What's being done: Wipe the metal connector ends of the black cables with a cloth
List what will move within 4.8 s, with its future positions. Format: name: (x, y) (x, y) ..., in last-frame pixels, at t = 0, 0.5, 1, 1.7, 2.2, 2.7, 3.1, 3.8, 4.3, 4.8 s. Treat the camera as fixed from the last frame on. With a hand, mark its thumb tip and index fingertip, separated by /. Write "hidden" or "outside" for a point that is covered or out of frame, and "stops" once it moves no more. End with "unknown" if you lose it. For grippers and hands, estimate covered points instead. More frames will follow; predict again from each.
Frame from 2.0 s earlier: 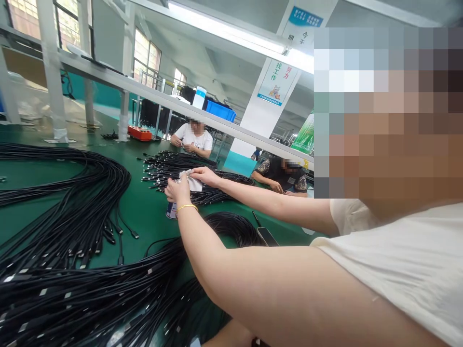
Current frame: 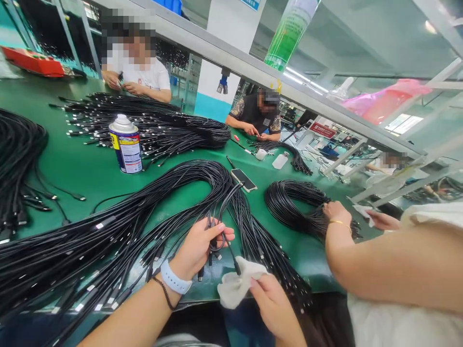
white wiping cloth: (239, 283) (230, 283) (228, 284) (227, 283) (227, 272) (228, 273) (233, 283) (227, 275) (236, 281) (230, 275)
small bunch of black cables: (213, 234) (212, 233) (219, 242) stops
left hand: (226, 224)/(221, 227) (225, 222)/(221, 225) (233, 235)/(231, 236) (229, 232)/(226, 232) stops
right hand: (249, 278)/(240, 287) (243, 272)/(236, 284) (233, 262)/(233, 279) (233, 269)/(227, 285) (239, 249)/(229, 259) (239, 249)/(228, 259) (243, 274)/(235, 292) (239, 251)/(230, 261) (243, 273)/(236, 289) (240, 251)/(234, 259)

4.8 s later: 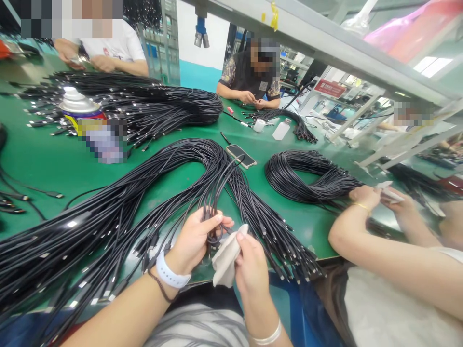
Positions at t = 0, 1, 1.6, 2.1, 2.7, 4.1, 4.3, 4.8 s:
white wiping cloth: (227, 257) (218, 263) (235, 268) (228, 259) (258, 266) (212, 245) (235, 243) (139, 288)
small bunch of black cables: (212, 225) (213, 225) (211, 225) (212, 225) (204, 229) (195, 218) (188, 210) (180, 202)
left hand: (224, 214)/(220, 214) (224, 215)/(220, 215) (223, 214)/(220, 214) (225, 217)/(222, 217) (212, 210)/(217, 211) (206, 201)/(209, 201) (205, 194)/(207, 192) (197, 190)/(202, 193)
right hand: (237, 232)/(231, 241) (223, 245)/(225, 265) (244, 255)/(241, 272) (235, 237)/(228, 247) (254, 264)/(254, 284) (230, 223)/(231, 230) (248, 227)/(242, 233) (135, 281)/(154, 290)

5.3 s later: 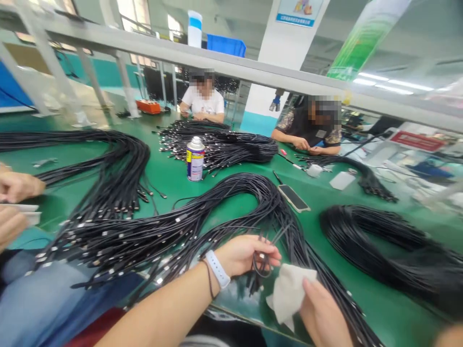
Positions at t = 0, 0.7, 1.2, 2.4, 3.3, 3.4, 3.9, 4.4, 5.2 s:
white wiping cloth: (289, 294) (276, 296) (266, 290) (306, 229) (281, 231) (282, 231) (315, 304) (284, 291) (294, 286)
small bunch of black cables: (261, 261) (269, 259) (270, 264) (270, 262) (278, 262) (277, 262) stops
left hand: (279, 251)/(276, 252) (281, 244)/(278, 246) (283, 252)/(274, 254) (282, 254)/(278, 259) (292, 263)/(288, 265) (292, 264)/(288, 264) (294, 260)/(288, 261) (294, 260)/(283, 261) (293, 259)/(288, 258)
right hand: (302, 280)/(290, 274) (281, 284)/(271, 299) (270, 276)/(265, 288) (319, 209)/(311, 215) (279, 215)/(293, 232) (283, 216)/(294, 234) (332, 294)/(318, 281) (286, 279)/(280, 272) (307, 277)/(300, 287)

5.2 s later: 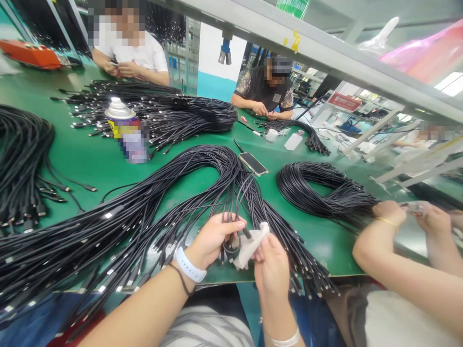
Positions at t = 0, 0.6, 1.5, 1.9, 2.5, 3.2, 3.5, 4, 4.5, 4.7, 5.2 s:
white wiping cloth: (250, 247) (239, 242) (243, 248) (248, 250) (243, 247) (250, 252) (245, 244) (243, 249) (240, 246) (243, 240) (237, 253)
left hand: (247, 224)/(244, 224) (245, 222)/(241, 221) (244, 224)/(242, 222) (241, 219)/(238, 217) (243, 223)/(241, 222) (241, 218)/(237, 217) (241, 219)/(238, 217) (242, 222)/(240, 220) (241, 219)/(237, 218) stops
right hand: (260, 235)/(255, 245) (243, 239)/(235, 236) (251, 227)/(240, 226) (255, 233)/(247, 233) (250, 224)/(240, 227) (258, 240)/(248, 238) (247, 238)/(237, 239) (251, 229)/(240, 237) (247, 232)/(237, 239) (250, 228)/(241, 235) (239, 233)/(234, 245)

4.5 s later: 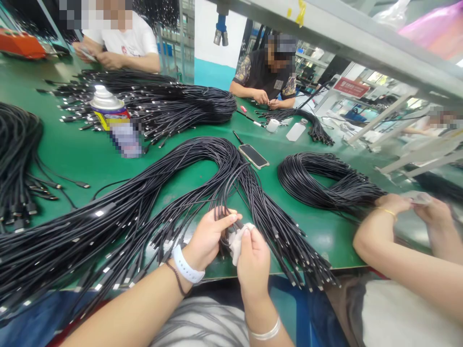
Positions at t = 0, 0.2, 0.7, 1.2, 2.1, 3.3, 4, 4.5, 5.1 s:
white wiping cloth: (239, 242) (242, 236) (235, 249) (248, 247) (261, 242) (252, 256) (258, 214) (251, 197) (285, 237)
left hand: (239, 215)/(235, 213) (239, 215)/(235, 213) (236, 214)/(233, 212) (236, 213)/(234, 211) (233, 216)/(242, 211) (243, 223)/(239, 220) (236, 212)/(233, 228) (247, 223)/(246, 224) (247, 224)/(244, 221)
right hand: (245, 227)/(236, 234) (249, 223)/(239, 230) (237, 229)/(232, 241) (258, 232)/(250, 228) (264, 235)/(265, 254) (262, 247)/(253, 237) (269, 197)/(262, 197) (256, 177)/(249, 180) (302, 227)/(291, 214)

